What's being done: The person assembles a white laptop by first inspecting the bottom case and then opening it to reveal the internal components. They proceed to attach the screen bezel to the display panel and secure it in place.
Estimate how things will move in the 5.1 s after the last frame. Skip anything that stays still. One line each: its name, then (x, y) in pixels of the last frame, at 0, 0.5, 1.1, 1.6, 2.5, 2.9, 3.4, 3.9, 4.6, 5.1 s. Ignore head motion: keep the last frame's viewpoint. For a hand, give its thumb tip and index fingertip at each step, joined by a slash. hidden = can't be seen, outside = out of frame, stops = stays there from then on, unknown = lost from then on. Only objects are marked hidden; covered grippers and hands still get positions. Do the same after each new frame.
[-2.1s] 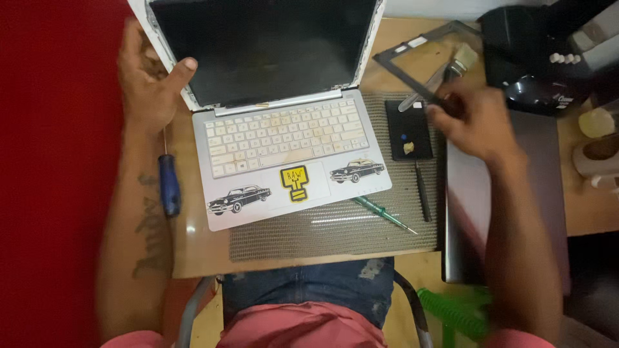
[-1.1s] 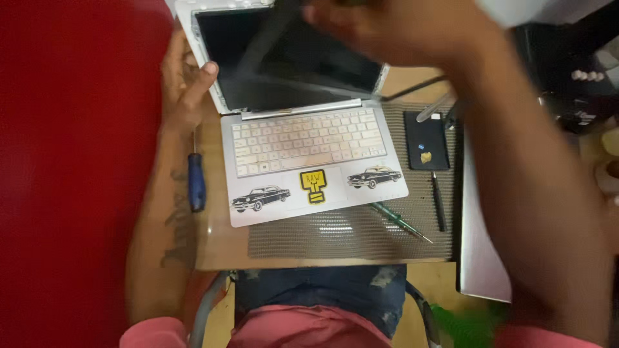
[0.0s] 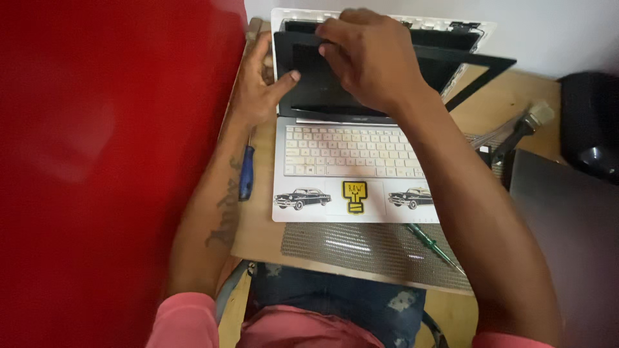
black screen bezel: (382, 75) (373, 68) (400, 64) (418, 63) (397, 56) (385, 60) (389, 63) (444, 65) (400, 231) (400, 231)
left hand: (301, 70)/(292, 39) (294, 68)/(294, 32) (294, 63)/(294, 39) (287, 58)/(291, 45) (295, 62)/(291, 41) (294, 75)/(291, 34) (290, 67)/(289, 36) (287, 76)/(281, 36) (287, 77)/(288, 36) (297, 87)/(279, 33)
right hand: (324, 46)/(325, 42) (488, 70)/(500, 74) (446, 84)/(463, 95) (448, 83)/(464, 92) (416, 109)/(447, 109) (419, 110)/(442, 114) (455, 88)/(467, 95) (520, 80)/(512, 86) (361, 135)/(358, 125) (351, 139)/(341, 126)

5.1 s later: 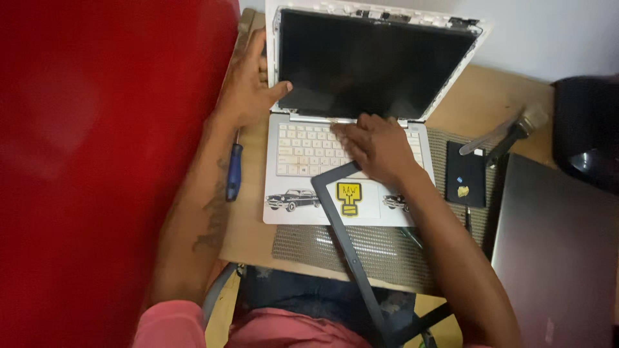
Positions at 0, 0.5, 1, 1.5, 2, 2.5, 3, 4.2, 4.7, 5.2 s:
black LCD display panel: (368, 68) (368, 68) (368, 68) (369, 66) (367, 74) (372, 62) (382, 55) (372, 79) (365, 81) (363, 76)
left hand: (291, 86)/(273, 28) (290, 83)/(276, 32) (290, 83)/(274, 39) (287, 86)/(278, 33) (293, 88)/(275, 30) (302, 87)/(262, 14) (314, 127)/(326, 125) (316, 130)/(324, 117) (297, 72)/(253, 2) (303, 78)/(279, 27)
right hand: (345, 141)/(336, 127) (342, 139)/(342, 120) (390, 98)/(395, 100) (414, 67)/(465, 27) (428, 65)/(444, 48) (450, 54)/(468, 52) (472, 52)/(489, 53) (441, 56)/(456, 55) (426, 62)/(445, 58) (426, 63)/(442, 46)

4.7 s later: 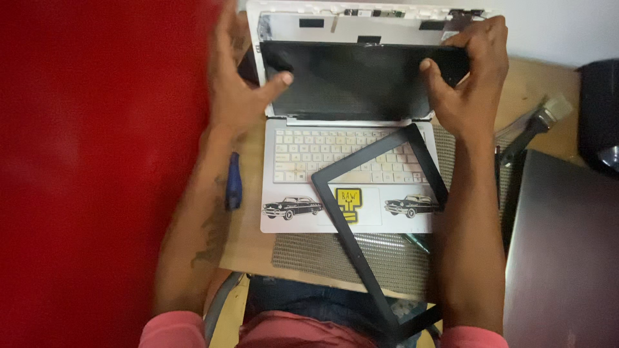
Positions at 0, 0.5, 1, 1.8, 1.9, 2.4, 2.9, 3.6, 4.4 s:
black screen bezel: (400, 232) (400, 232) (400, 232) (400, 232) (400, 232) (400, 232) (400, 232) (405, 244) (354, 164)
black LCD display panel: (358, 81) (356, 76) (356, 69) (360, 66) stops
left hand: (287, 75)/(233, 5) (294, 80)/(264, 29) (293, 81)/(269, 38) (289, 78)/(276, 37) (287, 89)/(275, 34) (290, 90)/(282, 46) (289, 88)/(273, 71) (289, 88)/(265, 83) (289, 88)/(279, 67)
right hand: (423, 57)/(445, 51) (420, 60)/(440, 38) (425, 46)/(443, 19) (448, 56)/(452, 41) (454, 55)/(451, 53) (461, 52)/(465, 68) (465, 34)/(469, 47) (373, 167)/(354, 155) (435, 101)/(441, 112)

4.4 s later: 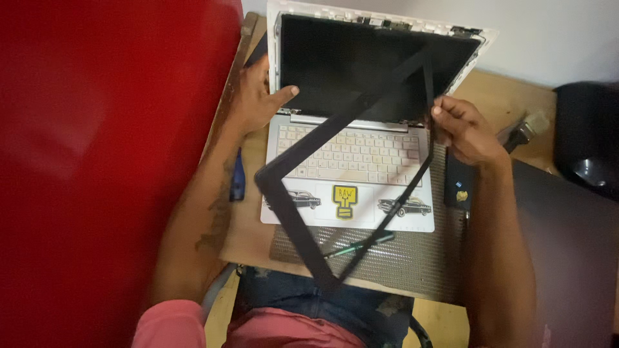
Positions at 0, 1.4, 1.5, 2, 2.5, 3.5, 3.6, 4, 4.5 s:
black screen bezel: (353, 164) (370, 67) (370, 66) (371, 66) (369, 66) (369, 71) (370, 71) (360, 91) (363, 81)
left hand: (297, 88)/(288, 68) (270, 84)/(276, 90) (281, 86)/(261, 88) (279, 90)/(284, 73) (280, 90)/(282, 80) (277, 96)/(281, 86) (274, 94)/(278, 87) (280, 93)/(275, 88) (285, 95)/(291, 81)
right hand: (432, 110)/(436, 121) (451, 89)/(461, 109) (450, 89)/(460, 108) (441, 96)/(452, 110) (438, 100)/(450, 114) (432, 108)/(432, 119) (433, 106)/(432, 120) (430, 107)/(441, 126) (433, 105)/(448, 126)

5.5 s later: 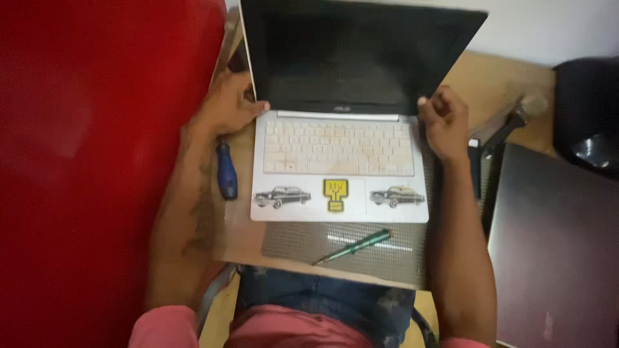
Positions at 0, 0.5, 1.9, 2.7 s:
left hand: (267, 108)/(268, 96) (260, 110)/(264, 94) (275, 111)/(270, 82) (270, 116)/(262, 98)
right hand: (424, 99)/(426, 105) (419, 103)/(424, 104) (414, 87)/(453, 89) (350, 113)/(353, 111)

